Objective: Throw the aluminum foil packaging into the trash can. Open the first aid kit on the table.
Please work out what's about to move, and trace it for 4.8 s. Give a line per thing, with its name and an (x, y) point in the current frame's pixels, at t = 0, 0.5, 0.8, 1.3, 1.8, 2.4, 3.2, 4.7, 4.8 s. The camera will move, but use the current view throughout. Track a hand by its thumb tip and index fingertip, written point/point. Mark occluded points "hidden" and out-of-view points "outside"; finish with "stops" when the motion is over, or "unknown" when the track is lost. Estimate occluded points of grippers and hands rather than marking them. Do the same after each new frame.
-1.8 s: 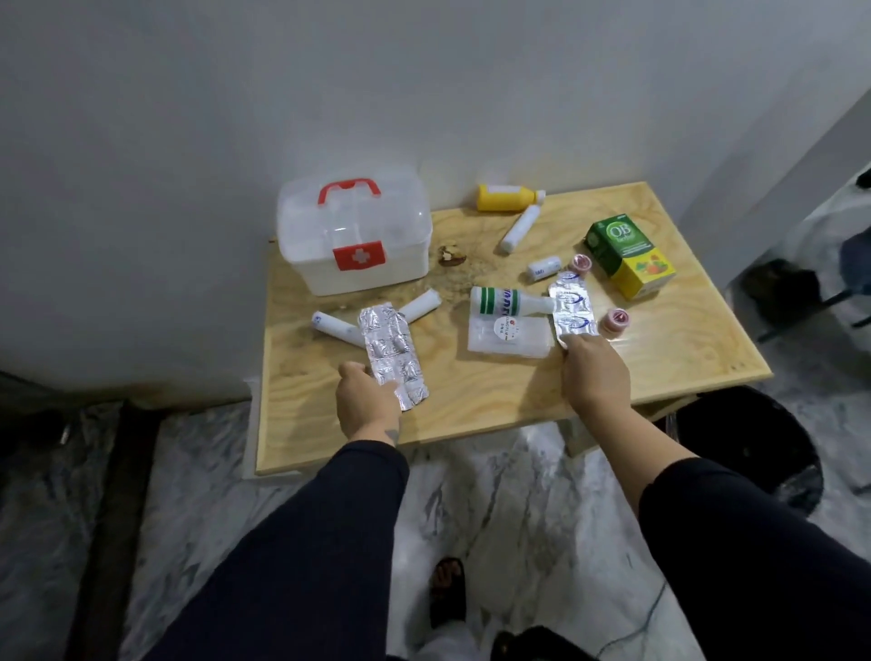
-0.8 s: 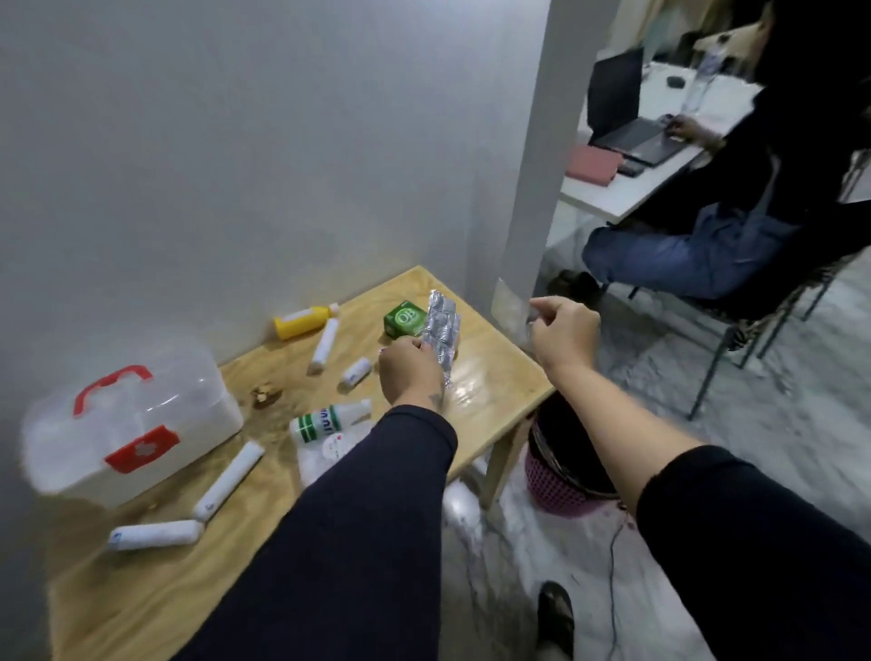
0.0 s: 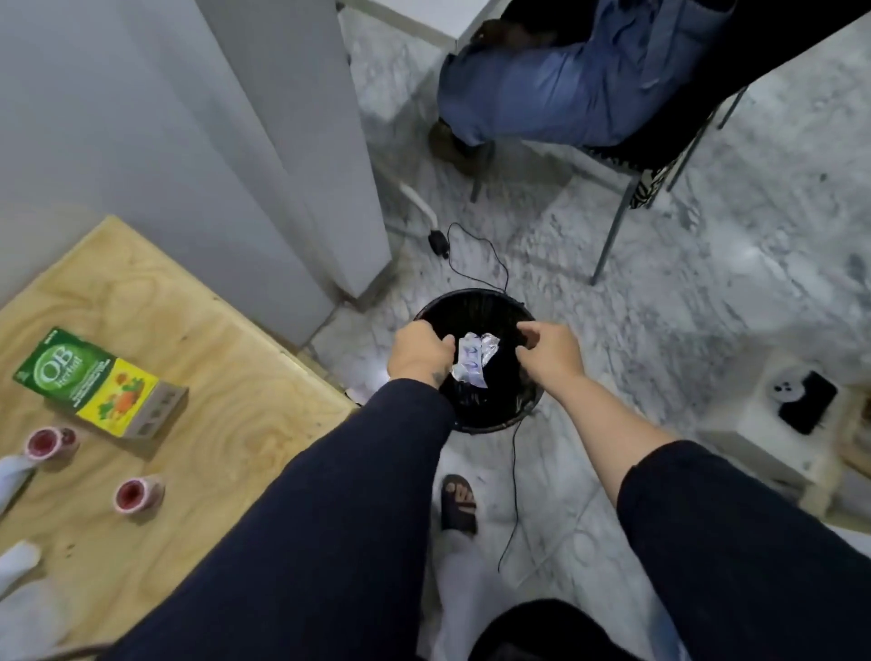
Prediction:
left hand: (447, 336)/(437, 348) (382, 359)/(377, 325) (86, 523)/(93, 467) outside outside outside outside outside outside
right hand: (522, 352)/(520, 327) (422, 356)/(431, 311) (194, 482)/(203, 393) outside outside outside outside outside outside

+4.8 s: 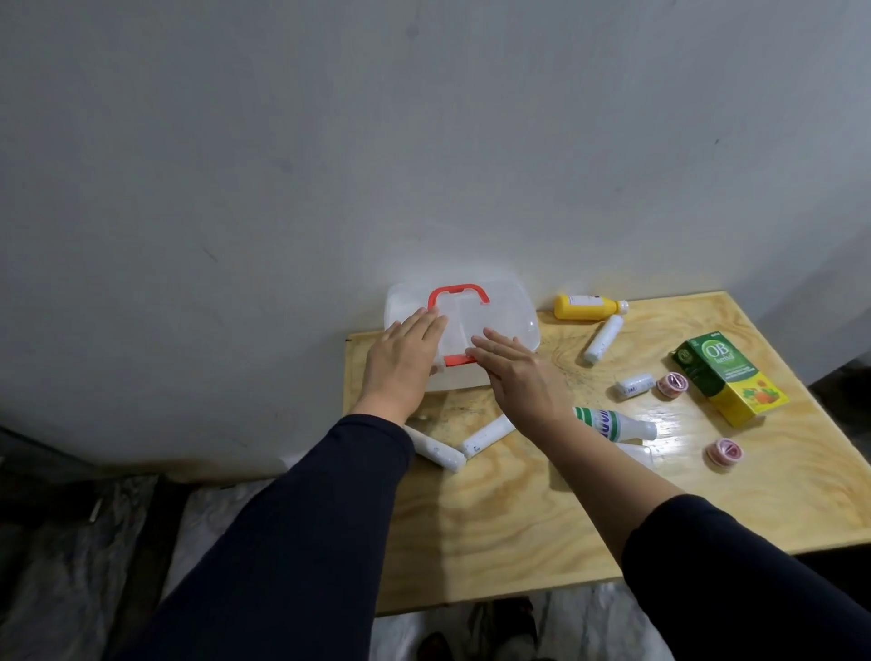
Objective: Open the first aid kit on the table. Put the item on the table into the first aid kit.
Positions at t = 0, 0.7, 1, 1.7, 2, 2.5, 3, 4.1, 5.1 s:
green and yellow medicine box: (728, 377) (728, 377) (728, 377) (728, 377) (728, 377) (728, 377) (734, 379) (565, 318) (469, 343)
left hand: (435, 356)/(442, 300) (439, 330)/(437, 276) (433, 299)/(429, 253) (422, 244)/(410, 179) (424, 240)/(414, 175) (597, 326)/(616, 297) (692, 389)/(694, 369) (489, 354)/(461, 320) (466, 374)/(417, 332)
right hand: (485, 365)/(469, 348) (490, 346)/(487, 332) (495, 344)/(514, 307) (488, 347)/(528, 309) (496, 340)/(534, 303) (668, 383)/(686, 369) (757, 420)/(795, 390) (602, 334)/(608, 275) (485, 351)/(478, 327)

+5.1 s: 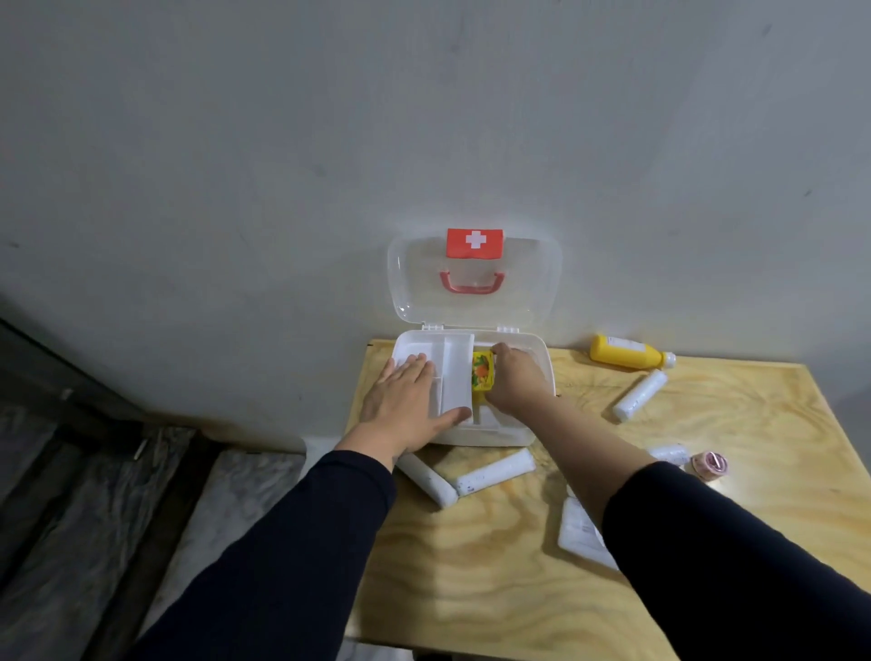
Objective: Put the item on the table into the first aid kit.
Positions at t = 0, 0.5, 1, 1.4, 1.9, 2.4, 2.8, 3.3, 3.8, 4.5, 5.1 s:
green and yellow medicine box: (483, 371) (482, 395) stops
clear plastic case: (585, 532) (585, 532) (585, 532) (588, 519) (607, 464) (516, 362) (489, 365) (486, 369) (481, 375) stops
white bottle with green label: (622, 500) (622, 500) (622, 500) (622, 500) (622, 500) (622, 500) (622, 500) (622, 500) (622, 500) (609, 510) (588, 369)
left hand: (469, 405)/(430, 351) (464, 403)/(432, 352) (540, 432)/(548, 387) (562, 483)/(572, 435) (538, 438)/(534, 392) (457, 400)/(405, 339) (454, 402)/(399, 333) (451, 399)/(401, 334) (461, 392)/(428, 329) (465, 398)/(441, 355) (465, 404)/(440, 358)
right hand: (498, 382)/(497, 355) (517, 378)/(516, 343) (644, 548)/(646, 511) (641, 580)/(644, 516) (659, 521)/(664, 457) (546, 387)/(556, 352) (491, 381)/(502, 348) (480, 385)/(500, 359) (573, 407)/(573, 387) (638, 552)/(647, 519) (599, 355)/(619, 327)

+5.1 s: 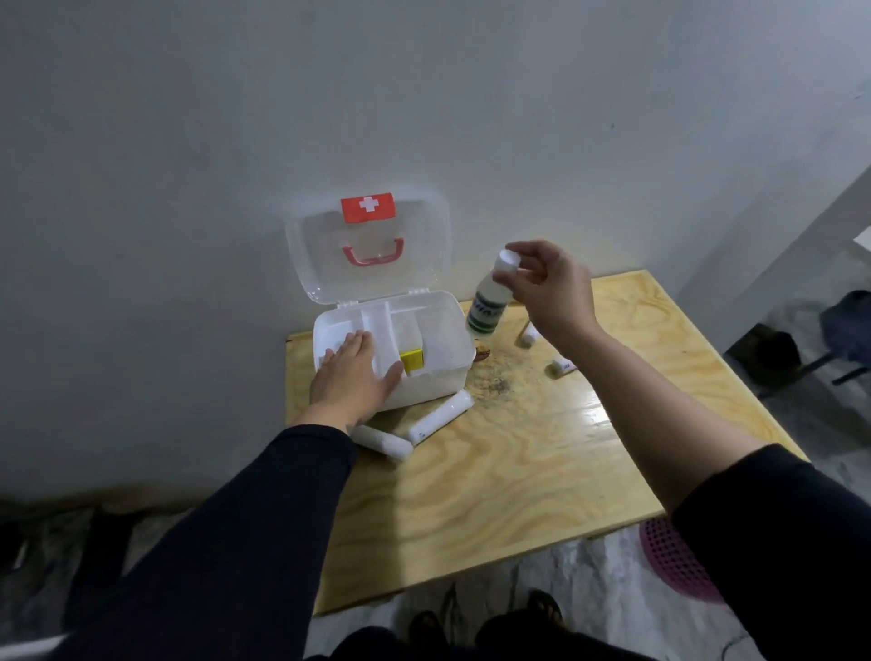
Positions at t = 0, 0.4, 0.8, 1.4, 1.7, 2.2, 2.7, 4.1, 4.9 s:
white bottle with green label: (493, 293) (436, 327) (435, 316) stops
yellow bottle with white cap: (523, 289) (523, 289) (523, 289) (523, 289) (523, 289) (521, 284) (533, 254) (442, 341) (442, 341)
left hand: (398, 359)/(364, 327) (396, 360)/(361, 325) (393, 339)/(362, 310) (521, 286)/(511, 279) (534, 299)/(516, 296) (528, 306)/(508, 298) (508, 289)/(497, 288) (375, 374)/(324, 327) (375, 374)/(309, 336)
right hand: (498, 275)/(508, 251) (441, 310)/(438, 291) (437, 295)/(445, 275) (569, 290)/(562, 281) (566, 285)/(559, 274) (551, 279)/(547, 276) (535, 226)/(535, 216) (427, 406)/(400, 402) (369, 437)/(363, 415)

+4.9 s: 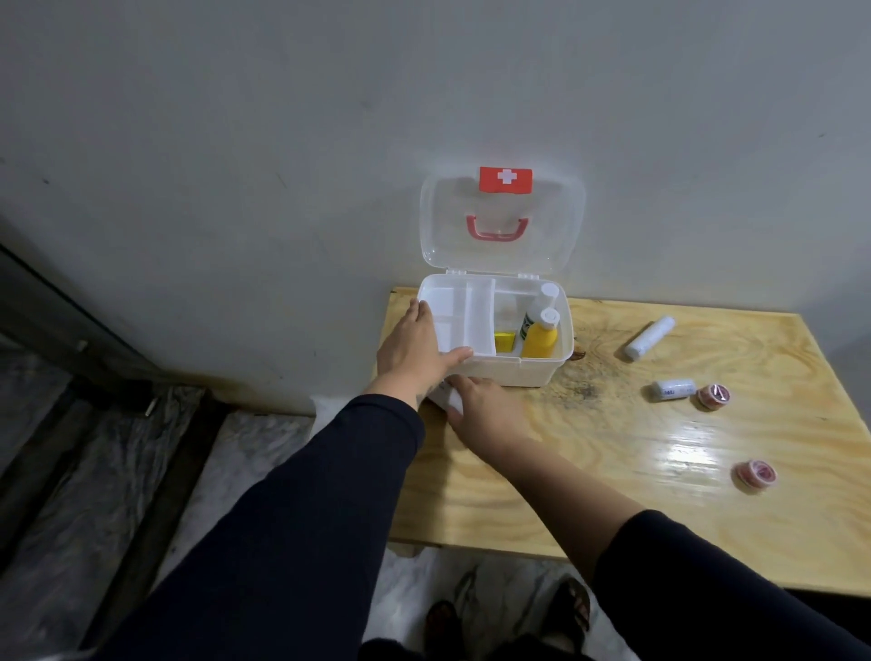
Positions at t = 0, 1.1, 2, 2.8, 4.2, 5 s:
long white bandage roll: (446, 398) (496, 280) hidden hidden hidden hidden
long white bandage roll: (649, 337) (649, 337) (649, 337) (649, 337) (633, 284) (470, 340)
short white bandage roll: (674, 390) (674, 390) (674, 390) (674, 390) (662, 281) (438, 328)
left hand: (471, 343)/(419, 292) (470, 345)/(420, 300) (467, 343)/(420, 292) (613, 324)/(611, 296) (637, 287)/(622, 269) (462, 338)/(435, 289)
right hand: (449, 400)/(447, 378) (510, 296)/(510, 284) (500, 323)/(503, 286) (674, 353)/(650, 326) (664, 294)/(655, 261) (445, 318)/(450, 276)

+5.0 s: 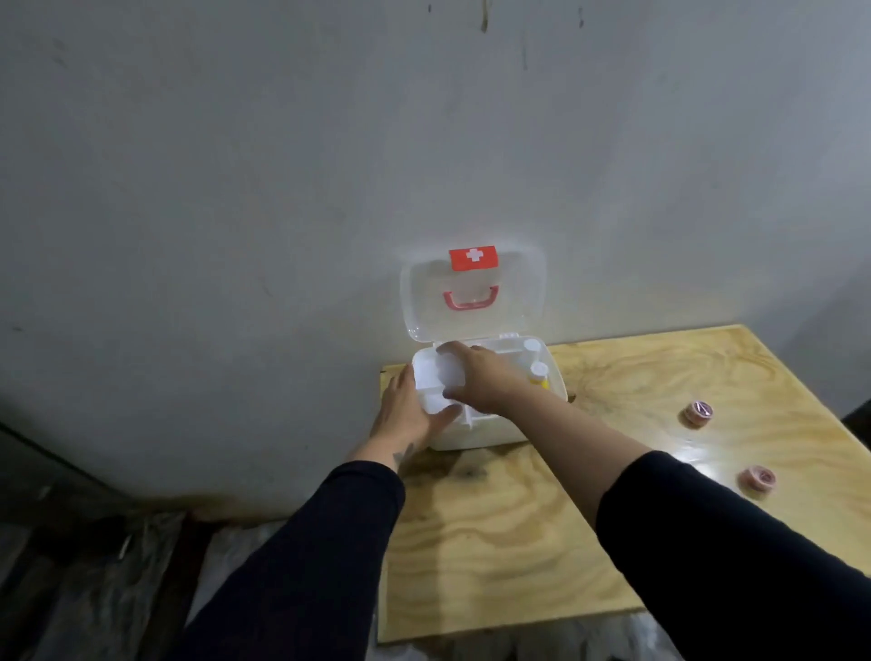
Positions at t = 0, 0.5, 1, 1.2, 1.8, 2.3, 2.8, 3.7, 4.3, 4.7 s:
long white bandage roll: (471, 406) (468, 391) stops
small red tape roll: (698, 413) (698, 413) (698, 413) (698, 413) (698, 413) (698, 412) (679, 367) (429, 354) (424, 360) (424, 360)
left hand: (464, 406)/(427, 363) (453, 419)/(421, 380) (452, 403)/(426, 366) (507, 373)/(496, 342) (694, 451)/(679, 423) (689, 449)/(682, 436) (661, 414)/(650, 399) (469, 407)/(428, 361) (471, 409)/(410, 362) (472, 410)/(408, 361)
right hand: (444, 390)/(440, 349) (474, 366)/(465, 350) (482, 363)/(474, 345) (531, 357)/(527, 344) (761, 467)/(743, 441) (722, 429)/(698, 386) (673, 365)/(664, 357) (424, 350)/(428, 348) (435, 346)/(432, 328) (487, 261)/(467, 239)

